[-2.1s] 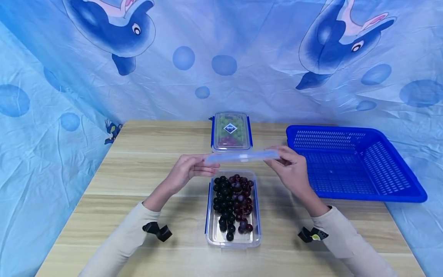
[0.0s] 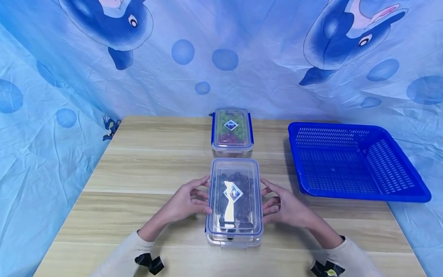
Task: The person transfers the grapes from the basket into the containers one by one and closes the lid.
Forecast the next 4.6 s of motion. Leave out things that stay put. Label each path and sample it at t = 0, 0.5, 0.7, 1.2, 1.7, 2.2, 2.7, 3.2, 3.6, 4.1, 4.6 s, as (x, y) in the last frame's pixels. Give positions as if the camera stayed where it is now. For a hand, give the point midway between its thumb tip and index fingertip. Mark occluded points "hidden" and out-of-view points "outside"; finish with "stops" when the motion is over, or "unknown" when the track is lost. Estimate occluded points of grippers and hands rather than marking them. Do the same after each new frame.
clear plastic lid with diamond label: (235, 196) (235, 201) (235, 203) stops

